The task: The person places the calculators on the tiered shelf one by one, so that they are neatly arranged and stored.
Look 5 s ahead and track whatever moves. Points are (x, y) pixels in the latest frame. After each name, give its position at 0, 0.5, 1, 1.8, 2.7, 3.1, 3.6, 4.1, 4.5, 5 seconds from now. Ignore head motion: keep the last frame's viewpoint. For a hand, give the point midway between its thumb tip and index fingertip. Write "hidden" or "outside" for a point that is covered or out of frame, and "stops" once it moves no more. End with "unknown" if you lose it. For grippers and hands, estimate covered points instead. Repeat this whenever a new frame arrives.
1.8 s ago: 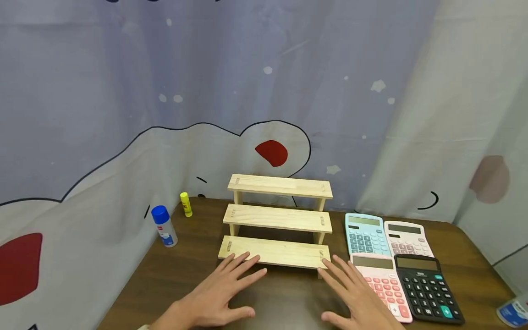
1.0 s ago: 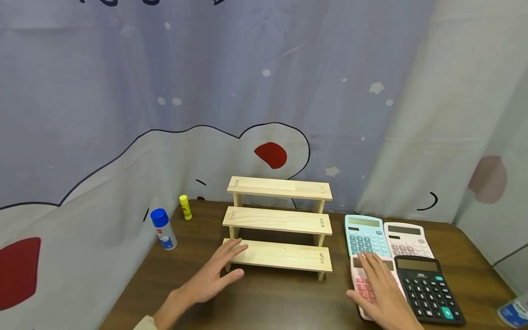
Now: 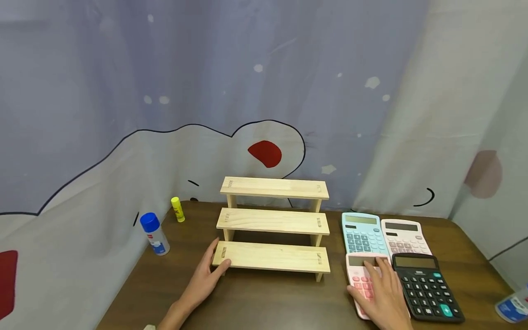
pink calculator with coral keys: (374, 285) (368, 280) (368, 282) (365, 267) (363, 237) (361, 230) (359, 225) (353, 217) (348, 205) (326, 197)
right hand: (351, 272) (353, 277) (357, 289) (355, 276) (354, 247) (353, 239) (351, 235) (344, 228) (339, 218) (319, 209)

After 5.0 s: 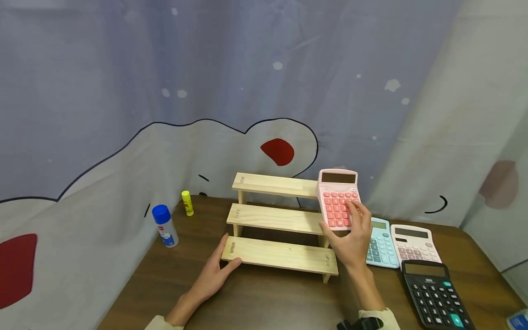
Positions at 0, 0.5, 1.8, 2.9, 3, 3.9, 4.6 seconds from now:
pink calculator with coral keys: (340, 199) (316, 188) (286, 184) (286, 184) (286, 184) (281, 183) (278, 182)
right hand: (330, 210) (305, 200) (273, 197) (298, 197) (297, 198) (291, 199) (287, 198)

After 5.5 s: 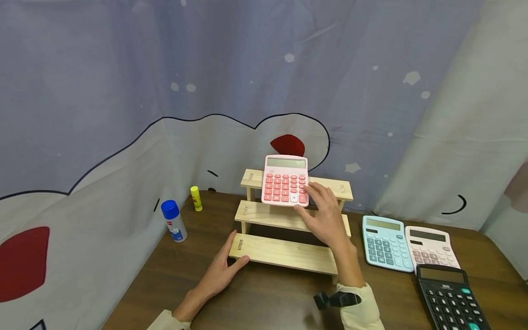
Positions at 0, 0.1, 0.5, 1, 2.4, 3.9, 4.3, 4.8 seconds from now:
pink calculator with coral keys: (285, 180) (285, 180) (284, 180) (279, 179) (274, 178) hidden (274, 177) (274, 177)
right hand: (295, 197) (295, 196) (293, 196) (289, 196) (282, 195) unknown

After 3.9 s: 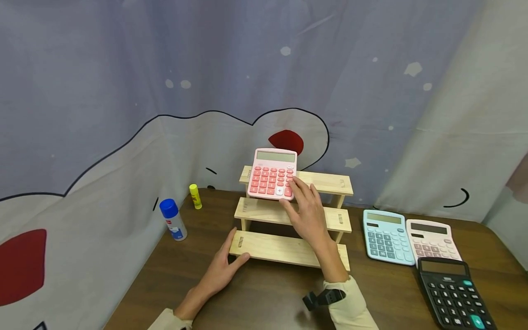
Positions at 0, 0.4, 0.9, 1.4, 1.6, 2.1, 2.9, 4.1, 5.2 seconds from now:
light blue calculator: (388, 237) (388, 237) (388, 237) (388, 237) (388, 237) (388, 237) (388, 237) (375, 230) (373, 229)

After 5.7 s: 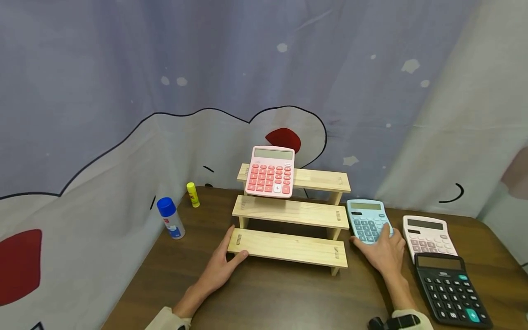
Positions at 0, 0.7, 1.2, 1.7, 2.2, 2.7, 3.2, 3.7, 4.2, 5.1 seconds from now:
light blue calculator: (370, 222) (378, 213) (377, 207) (377, 191) (356, 182) (337, 177) (329, 177) (328, 177) (330, 177) (325, 176)
right hand: (366, 230) (373, 222) (370, 215) (370, 203) (349, 193) (332, 189) (325, 189) (330, 190) (342, 191) (337, 192)

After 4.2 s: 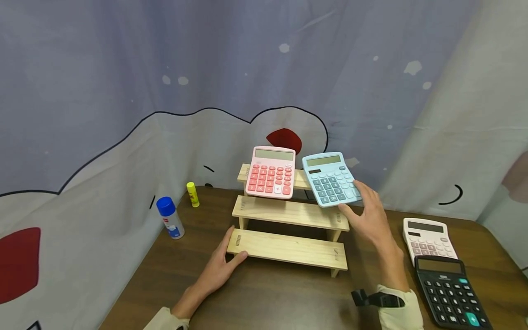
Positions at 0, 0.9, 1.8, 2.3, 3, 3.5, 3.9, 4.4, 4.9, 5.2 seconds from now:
light blue calculator: (331, 178) (326, 177) (323, 176) stops

